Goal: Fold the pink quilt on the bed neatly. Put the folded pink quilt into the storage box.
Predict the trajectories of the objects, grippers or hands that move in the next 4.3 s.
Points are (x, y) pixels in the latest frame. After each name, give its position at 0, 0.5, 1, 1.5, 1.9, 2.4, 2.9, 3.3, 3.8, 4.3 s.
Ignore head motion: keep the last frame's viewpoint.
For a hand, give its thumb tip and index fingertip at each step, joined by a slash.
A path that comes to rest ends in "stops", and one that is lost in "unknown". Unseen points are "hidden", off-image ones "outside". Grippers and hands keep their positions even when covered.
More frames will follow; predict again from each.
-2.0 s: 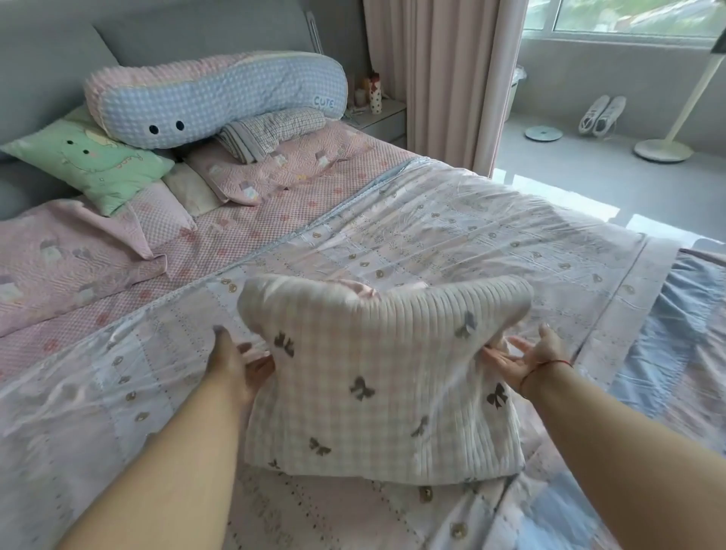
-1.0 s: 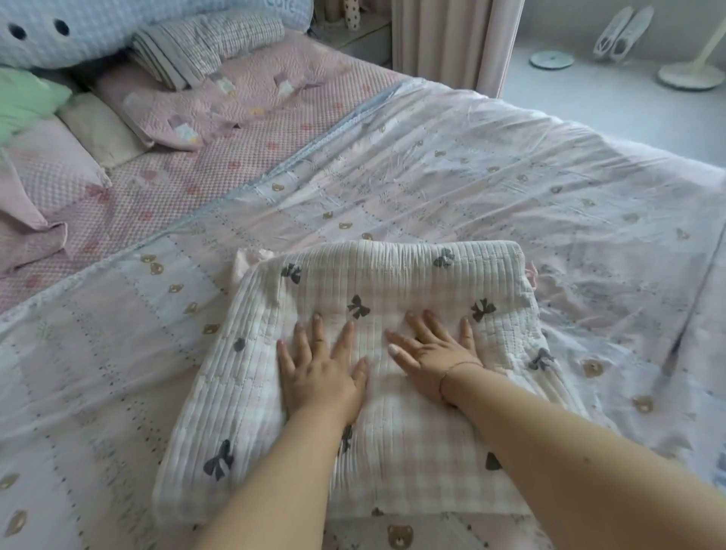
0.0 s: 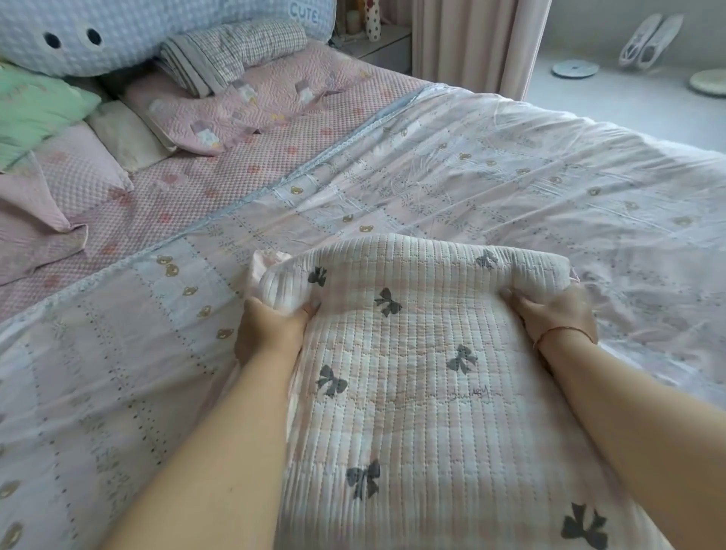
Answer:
pink checked quilt with bows: (414, 386) (415, 372) (417, 381) (426, 395) (561, 460) outside hidden hidden hidden hidden
left hand: (320, 296)/(271, 308) (363, 285)/(339, 248) (317, 302)/(246, 314) (311, 324)/(307, 341) (365, 333)/(365, 353) outside/(635, 372) unknown
right hand: (494, 282)/(548, 287) (480, 286)/(503, 249) (512, 301)/(556, 333) (542, 340)/(540, 359) outside/(711, 382) unknown

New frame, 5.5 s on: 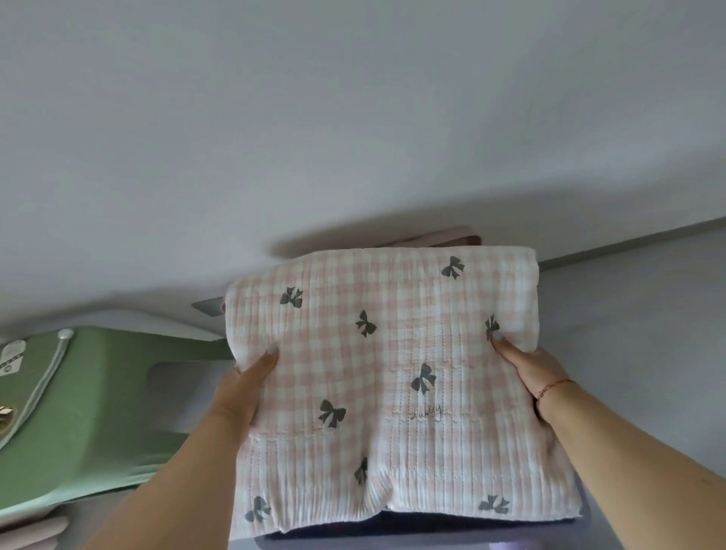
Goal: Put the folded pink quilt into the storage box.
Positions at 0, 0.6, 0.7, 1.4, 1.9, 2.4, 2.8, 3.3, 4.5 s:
pink checked quilt with bows: (391, 388) (396, 414) (398, 415) (393, 408) (392, 409) (392, 413) (392, 412) (392, 414) (387, 406)
left hand: (281, 346)/(279, 361) (309, 376)/(301, 381) (312, 378)/(302, 382) (355, 370)/(344, 341) (356, 369)/(346, 352) (361, 377)/(347, 355) (364, 415)/(345, 389) (362, 419)/(342, 401) (366, 409)/(345, 380)
right hand: (483, 332)/(493, 333) (472, 367)/(480, 372) (475, 368)/(484, 373) (415, 370)/(425, 343) (406, 372)/(413, 352) (408, 374)/(414, 354) (407, 405)/(419, 377) (406, 403)/(417, 379) (410, 384)/(420, 368)

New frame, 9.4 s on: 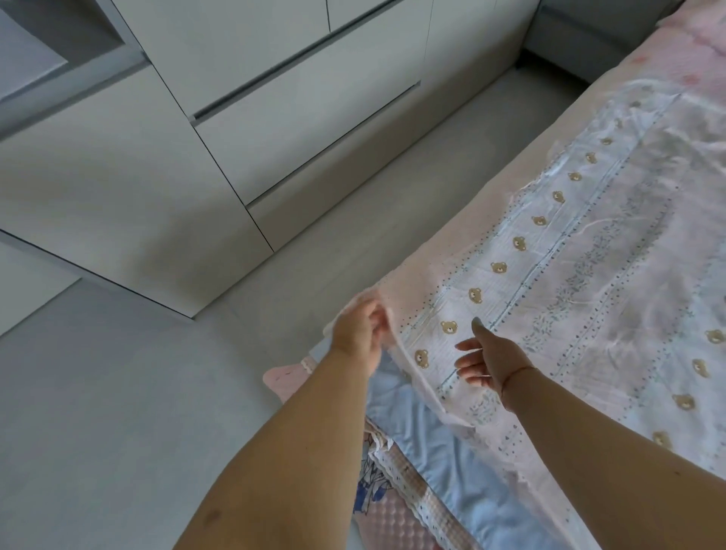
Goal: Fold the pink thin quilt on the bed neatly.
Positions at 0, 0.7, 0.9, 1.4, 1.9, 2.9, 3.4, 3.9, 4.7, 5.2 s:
thin pink quilt with bear print: (607, 306) (605, 302) (611, 300) (636, 282) (656, 291) outside outside outside hidden hidden
left hand: (380, 299)/(386, 300) (375, 291)/(395, 289) (348, 269)/(363, 276) (381, 258)/(433, 270) (438, 301)/(490, 327) (567, 363)/(566, 366) (647, 463)/(659, 463) outside unknown
right hand: (471, 319)/(456, 350) (407, 319)/(415, 325) (407, 358)/(418, 354) (479, 236)/(458, 251) (434, 264)/(415, 318) (519, 245)/(489, 268) (634, 292)/(641, 317) outside outside outside

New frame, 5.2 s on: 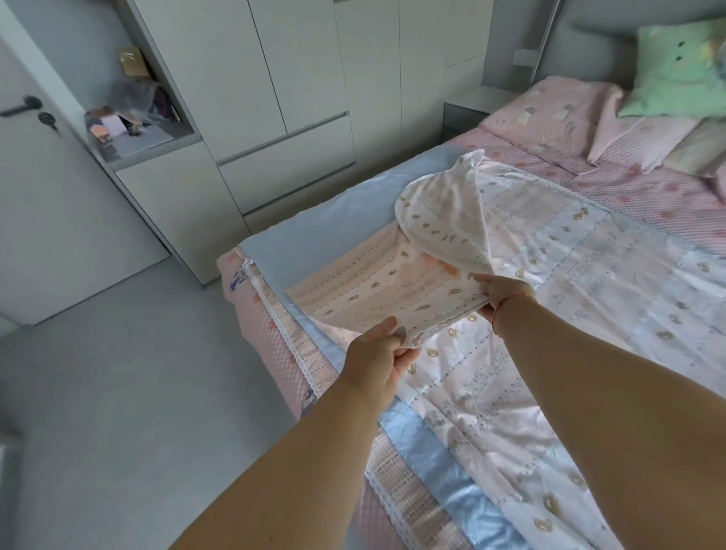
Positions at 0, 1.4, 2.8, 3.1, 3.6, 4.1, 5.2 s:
thin pink quilt with bear print: (544, 295) outside hidden hidden hidden hidden (699, 468)
left hand: (413, 343)/(404, 322) outside unknown
right hand: (470, 284)/(468, 278) outside unknown

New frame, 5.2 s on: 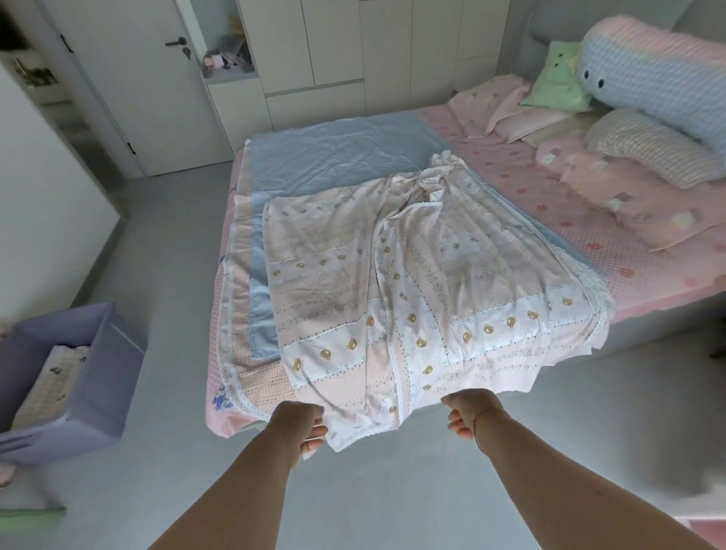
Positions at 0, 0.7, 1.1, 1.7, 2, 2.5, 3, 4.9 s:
thin pink quilt with bear print: (420, 289) (420, 289) (420, 289) (402, 289) (402, 283) (399, 276) (400, 275) (409, 297)
left hand: (319, 413)/(322, 415) (383, 270)/(388, 281) (382, 238)/(380, 248) (399, 259)/(397, 270) (434, 245)/(432, 243) (503, 236)/(510, 236) (560, 244)/(553, 260) (635, 336)/(641, 342)
right hand: (446, 404)/(445, 408) (476, 291)/(471, 298) (454, 248)/(449, 253) (455, 255)/(453, 258) (469, 236)/(466, 241) (487, 211)/(484, 232) (551, 238)/(558, 244) (658, 309)/(654, 315)

